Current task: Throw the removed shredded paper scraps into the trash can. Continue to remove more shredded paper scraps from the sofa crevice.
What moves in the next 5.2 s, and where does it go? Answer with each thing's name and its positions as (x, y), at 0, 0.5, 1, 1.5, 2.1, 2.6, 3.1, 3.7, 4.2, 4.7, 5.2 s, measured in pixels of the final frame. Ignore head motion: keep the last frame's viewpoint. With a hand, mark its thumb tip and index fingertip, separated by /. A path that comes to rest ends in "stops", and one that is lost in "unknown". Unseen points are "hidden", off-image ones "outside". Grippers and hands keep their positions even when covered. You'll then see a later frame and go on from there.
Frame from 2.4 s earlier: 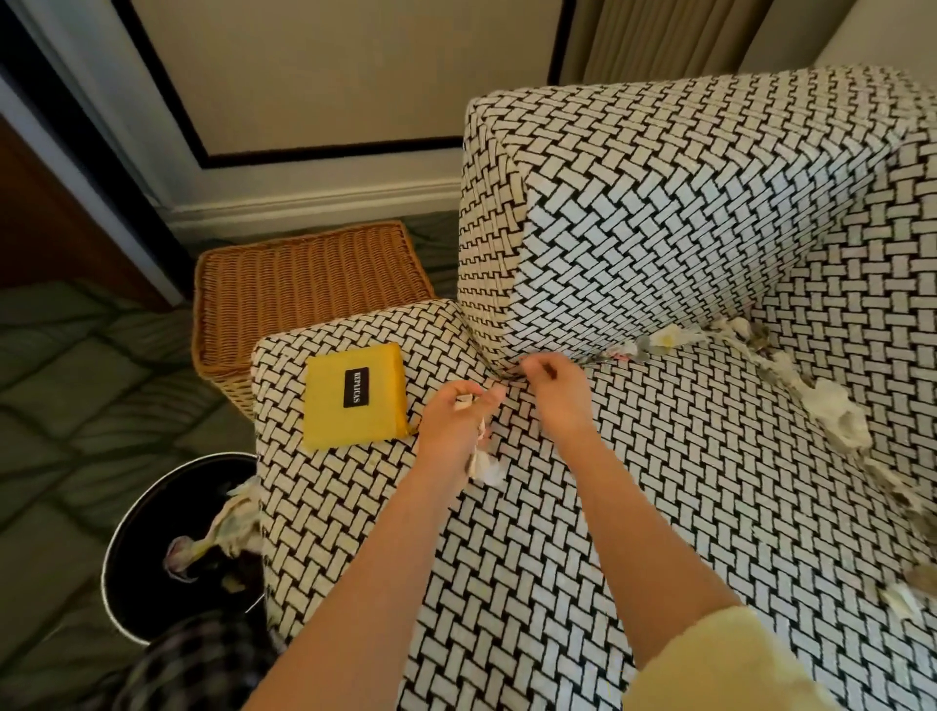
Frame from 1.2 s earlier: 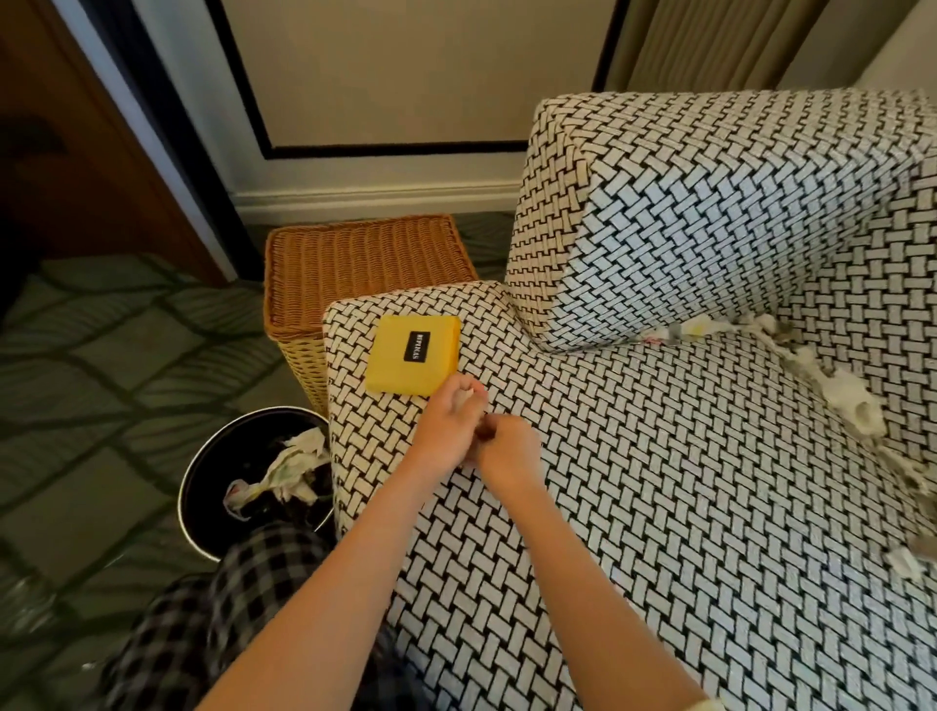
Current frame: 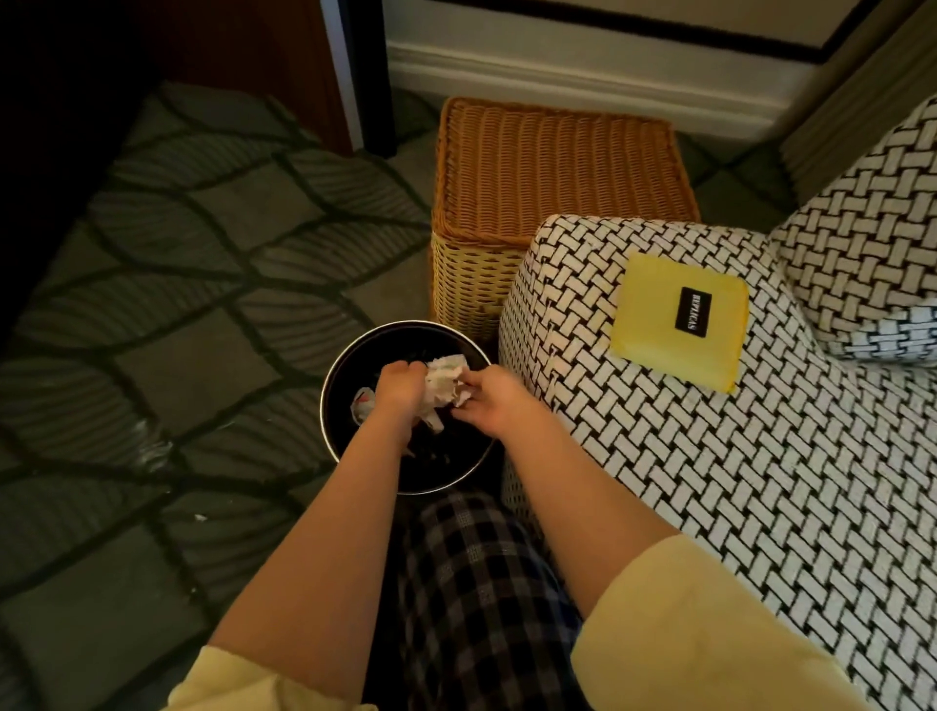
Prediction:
white crumpled paper scraps: (445, 381) (463, 407) (463, 407) (463, 407) hidden hidden hidden hidden hidden hidden hidden
left hand: (423, 372)/(433, 379) (474, 324)/(495, 317) (659, 262)/(711, 264) outside outside outside outside outside outside outside outside
right hand: (467, 383)/(453, 379) (488, 333)/(469, 333) (693, 318)/(652, 298) outside outside outside outside outside outside outside outside

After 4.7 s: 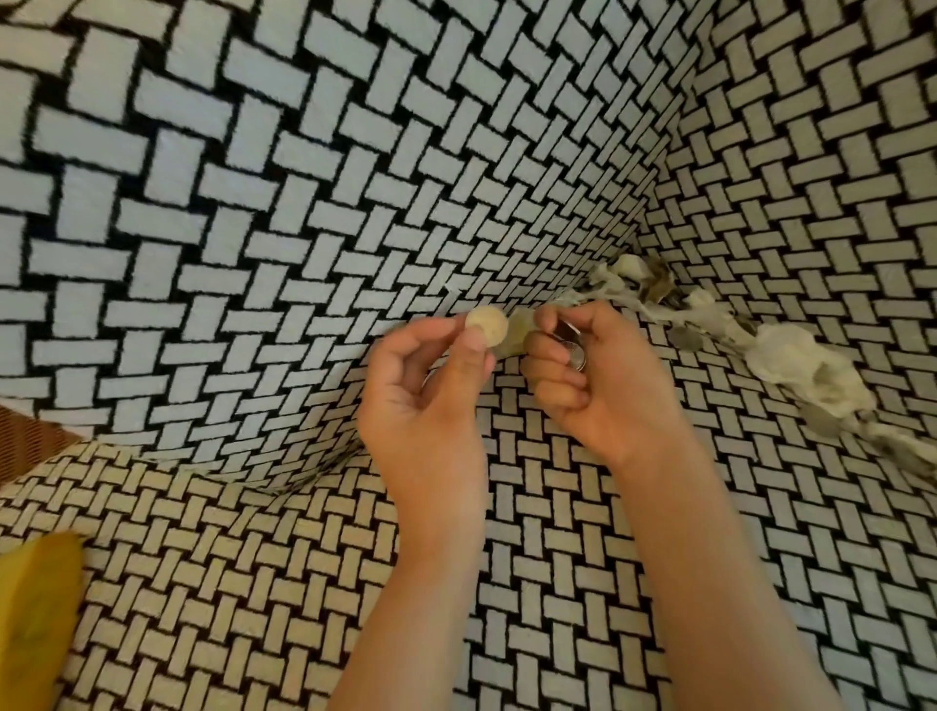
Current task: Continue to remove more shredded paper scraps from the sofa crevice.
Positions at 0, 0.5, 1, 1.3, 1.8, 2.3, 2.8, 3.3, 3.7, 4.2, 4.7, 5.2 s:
white paper scraps with colorful print: (518, 330) (533, 322) (548, 314) (568, 299) (594, 280) (562, 302) (556, 306) (536, 265) (575, 339) (545, 400) (489, 388) (488, 426)
handful of coins: (571, 353) (588, 355) (615, 360) (630, 363) (644, 340) (639, 340) (644, 351) (578, 365) hidden hidden hidden hidden
left hand: (479, 334)/(461, 318) (557, 292)/(572, 267) (509, 387)/(508, 370) (524, 355)/(532, 318) (563, 287)/(561, 282) (544, 299)/(543, 278) (551, 313)/(548, 351) (552, 289)/(576, 323) (548, 285)/(577, 273) (513, 426)/(524, 356) (459, 378)/(466, 340) (504, 449)/(480, 349)
right hand: (547, 311)/(552, 325) (565, 306)/(544, 300) (596, 326)/(573, 299) (600, 317)/(581, 283) (629, 304)/(626, 266) (628, 299)/(619, 266) (618, 311)/(628, 302) (573, 277)/(552, 339) (574, 305)/(565, 315) (599, 302)/(564, 287) (511, 332)/(517, 335) (553, 281)/(539, 318)

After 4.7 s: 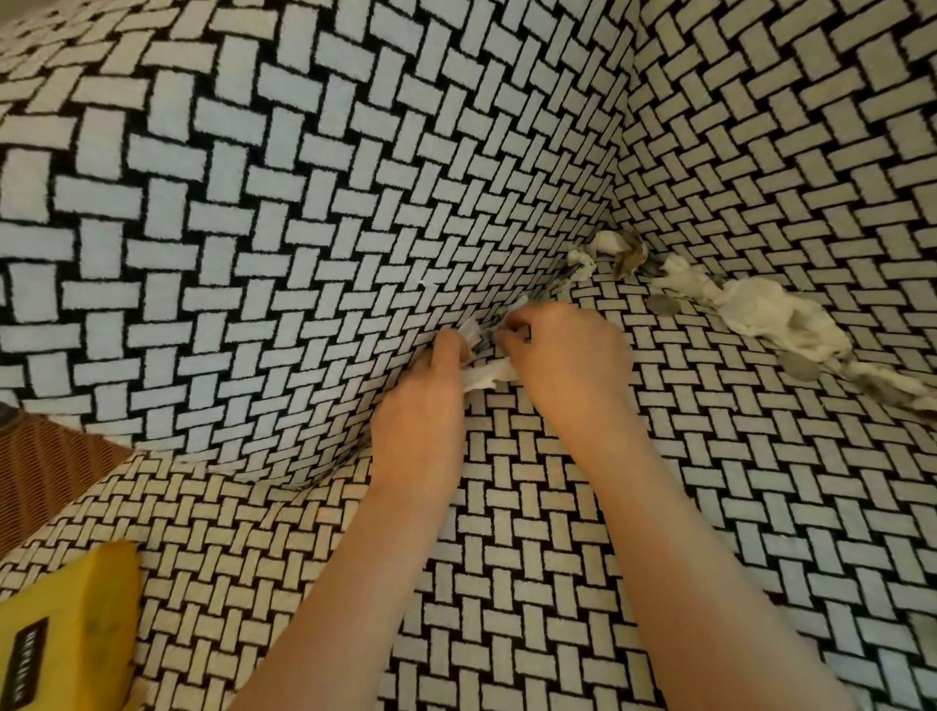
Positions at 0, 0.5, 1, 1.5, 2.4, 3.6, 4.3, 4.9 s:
yellow pouch with black label: (66, 630) (66, 630) (66, 630) (20, 681) (176, 553) (144, 591) stops
white paper scraps with colorful print: (485, 372) (484, 407) (465, 414) (465, 414) (465, 414) (455, 371) (478, 334) (479, 328)
handful of coins: hidden hidden (521, 368) (290, 574) (121, 620) hidden hidden hidden
left hand: (453, 366)/(456, 330) (498, 425)/(466, 336) (409, 505)/(400, 420) (108, 600)/(27, 554) (106, 600)/(78, 573) (406, 458)/(360, 422) (426, 457)/(432, 398) (419, 456)/(429, 386)
right hand: (498, 317)/(505, 320) (529, 264)/(519, 300) (516, 324)/(510, 365) (257, 541)/(214, 551) (77, 586)/(63, 593) (412, 413)/(483, 321) (441, 358)/(513, 286) (474, 335)/(493, 318)

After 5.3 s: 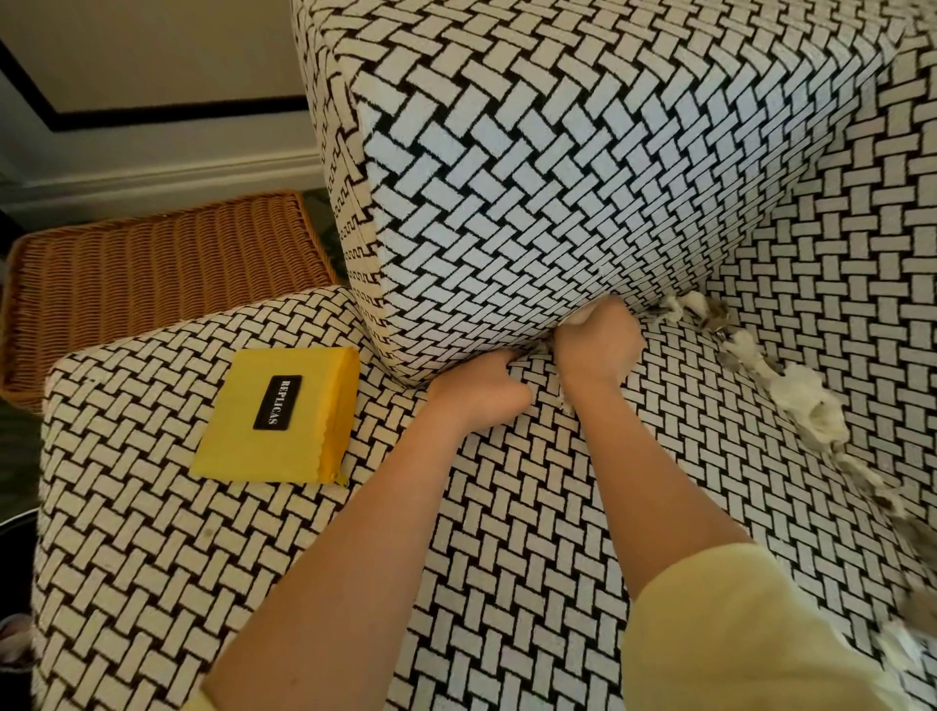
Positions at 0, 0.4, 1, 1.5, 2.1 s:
white paper scraps with colorful print: (578, 315) (596, 319) (634, 363) (630, 388) (635, 443)
left hand: (512, 400)/(524, 352) (515, 402)/(530, 359) (518, 404)/(538, 355) (517, 404)/(530, 346) (571, 406)/(575, 313)
right hand: (586, 327)/(590, 316) (601, 319)/(614, 308) (593, 353)/(637, 343) (578, 395)/(630, 377) (608, 466)/(606, 364)

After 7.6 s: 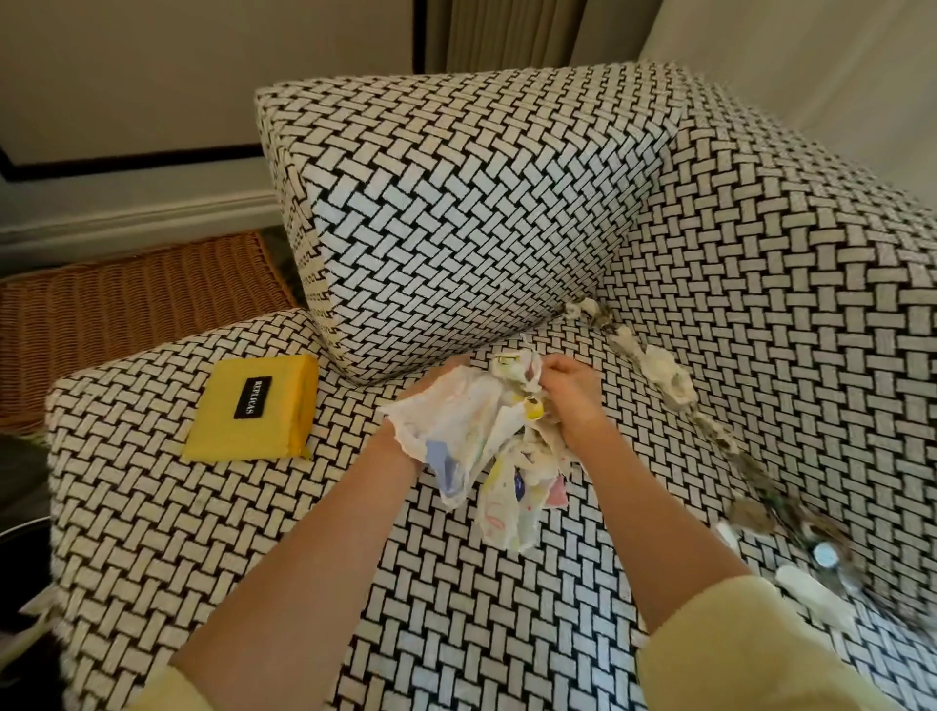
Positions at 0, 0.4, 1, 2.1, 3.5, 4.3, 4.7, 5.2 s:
white paper scraps with colorful print: (486, 437) (478, 449) (480, 462) (505, 477) (503, 488) (436, 446) (460, 481) (386, 480)
right hand: (528, 375)/(529, 371) (494, 406)/(478, 353) (478, 399)/(471, 416) (551, 423)/(543, 427) (534, 407)/(538, 380) (491, 493)/(509, 454) (491, 496)/(463, 499) (377, 469)/(367, 473)

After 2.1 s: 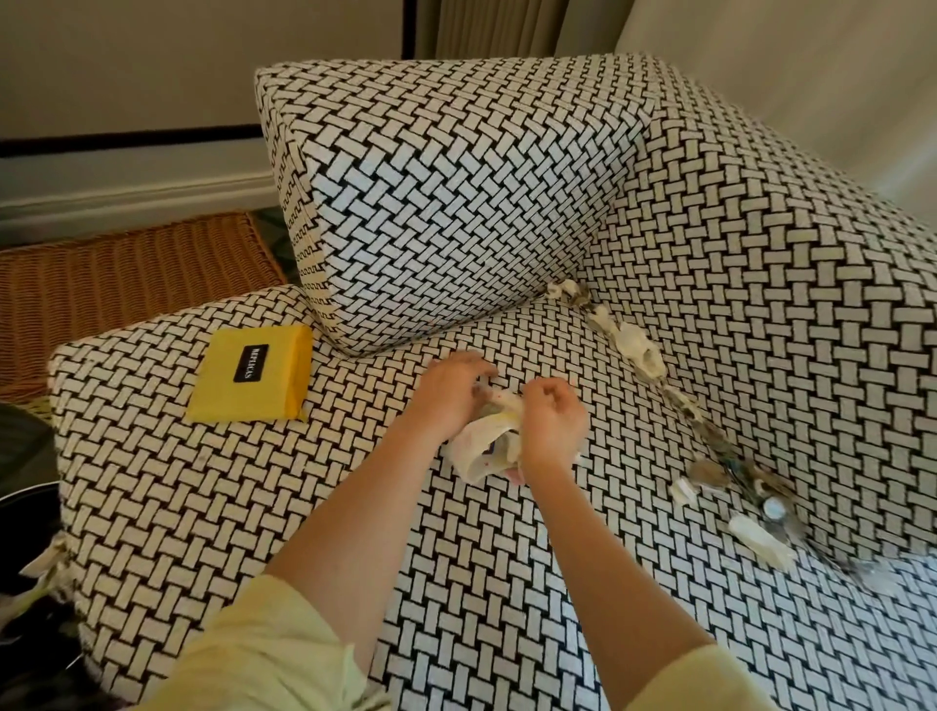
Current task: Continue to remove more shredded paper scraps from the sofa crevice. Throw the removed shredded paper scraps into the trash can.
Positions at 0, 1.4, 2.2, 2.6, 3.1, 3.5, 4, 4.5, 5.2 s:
white paper scraps with colorful print: (488, 440) (485, 446) (424, 410) (446, 441) (377, 436) (283, 446) (10, 515) (18, 582) outside
left hand: (489, 390)/(499, 368) (516, 362)/(531, 382) (433, 398)/(429, 375) (475, 432)/(474, 432) (372, 399)/(389, 418) (276, 416)/(302, 419) (4, 467)/(19, 479) outside/(9, 551) outside
right hand: (530, 390)/(522, 392) (514, 371)/(518, 349) (474, 453)/(491, 419) (473, 455)/(448, 457) (369, 426)/(360, 428) (282, 434)/(274, 427) (13, 492)/(3, 481) outside/(10, 569) (70, 529)/(68, 553)

